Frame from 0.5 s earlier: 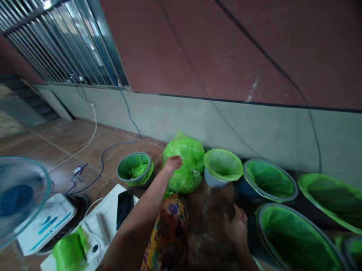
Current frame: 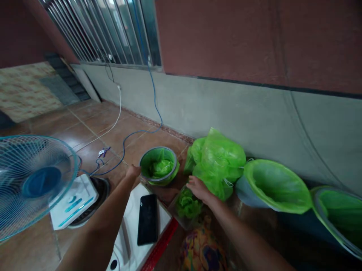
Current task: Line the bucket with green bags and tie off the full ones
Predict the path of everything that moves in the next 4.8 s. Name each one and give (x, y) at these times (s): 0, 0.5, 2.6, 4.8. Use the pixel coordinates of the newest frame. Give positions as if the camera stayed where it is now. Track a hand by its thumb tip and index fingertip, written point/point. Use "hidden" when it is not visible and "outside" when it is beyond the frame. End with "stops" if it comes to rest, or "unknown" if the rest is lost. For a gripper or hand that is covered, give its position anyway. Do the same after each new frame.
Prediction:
dark blue bucket: (159, 168) (163, 166) (281, 254) (281, 254)
grey plastic rim ring: (158, 163) (162, 162) outside outside
filled green bag with white drawstring: (159, 166) (163, 165) (272, 247) (278, 246)
right hand: (187, 185)/(187, 178) (177, 170)/(177, 172) outside outside/(329, 265)

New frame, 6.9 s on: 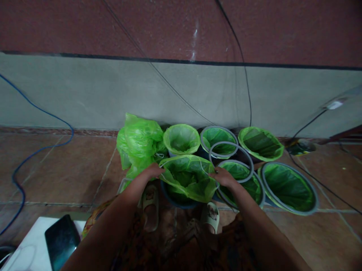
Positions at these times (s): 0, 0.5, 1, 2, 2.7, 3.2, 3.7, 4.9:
right hand: (209, 174)/(211, 173) (214, 174)/(212, 171) (210, 171)/(207, 168) (212, 155)/(210, 151) (193, 156)/(191, 161) (214, 150)/(211, 145) (212, 154)/(206, 146) (200, 170)/(194, 169)

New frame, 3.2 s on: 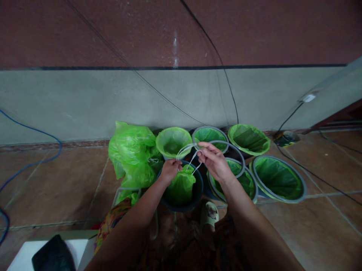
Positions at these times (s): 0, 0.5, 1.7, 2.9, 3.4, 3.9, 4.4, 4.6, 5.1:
left hand: (180, 162)/(183, 166) (196, 179)/(195, 184) (185, 174)/(188, 176) (182, 171)/(187, 171) (183, 168)/(180, 172) (182, 167)/(181, 172) (183, 160)/(179, 169) (185, 163)/(182, 165) (188, 173)/(188, 174)
right hand: (201, 151)/(198, 146) (200, 155)/(194, 147) (192, 171)/(187, 171) (185, 177)/(181, 171) (187, 166)/(185, 167) (195, 166)/(192, 169) (199, 169)/(196, 170) (195, 165)/(192, 167) (186, 167)/(181, 168)

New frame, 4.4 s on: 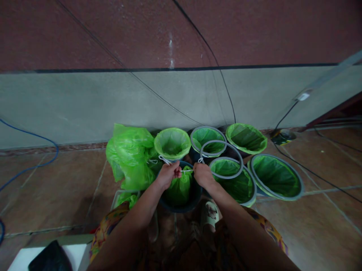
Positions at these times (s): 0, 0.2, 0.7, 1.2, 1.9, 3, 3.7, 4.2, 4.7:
left hand: (182, 161)/(178, 170) (183, 164)/(181, 166) (186, 174)/(187, 175) (186, 168)/(184, 174) (182, 170)/(181, 170) (181, 169)/(180, 171) (178, 185)/(176, 173) (177, 172)/(182, 171) (175, 167)/(177, 160)
right hand: (198, 169)/(194, 171) (194, 166)/(191, 168) (184, 168)/(179, 169) (186, 170)/(182, 155) (185, 175)/(184, 175) (189, 169)/(187, 171) (185, 180)/(183, 182) (180, 166)/(180, 169) (180, 178)/(176, 169)

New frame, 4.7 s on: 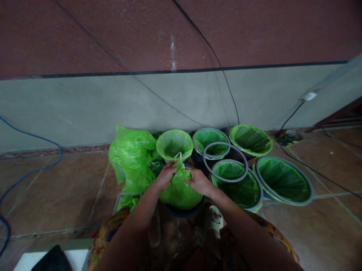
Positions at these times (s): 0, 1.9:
left hand: (178, 171)/(180, 163) (182, 192)/(182, 178)
right hand: (183, 182)/(179, 173) (179, 178)/(183, 182)

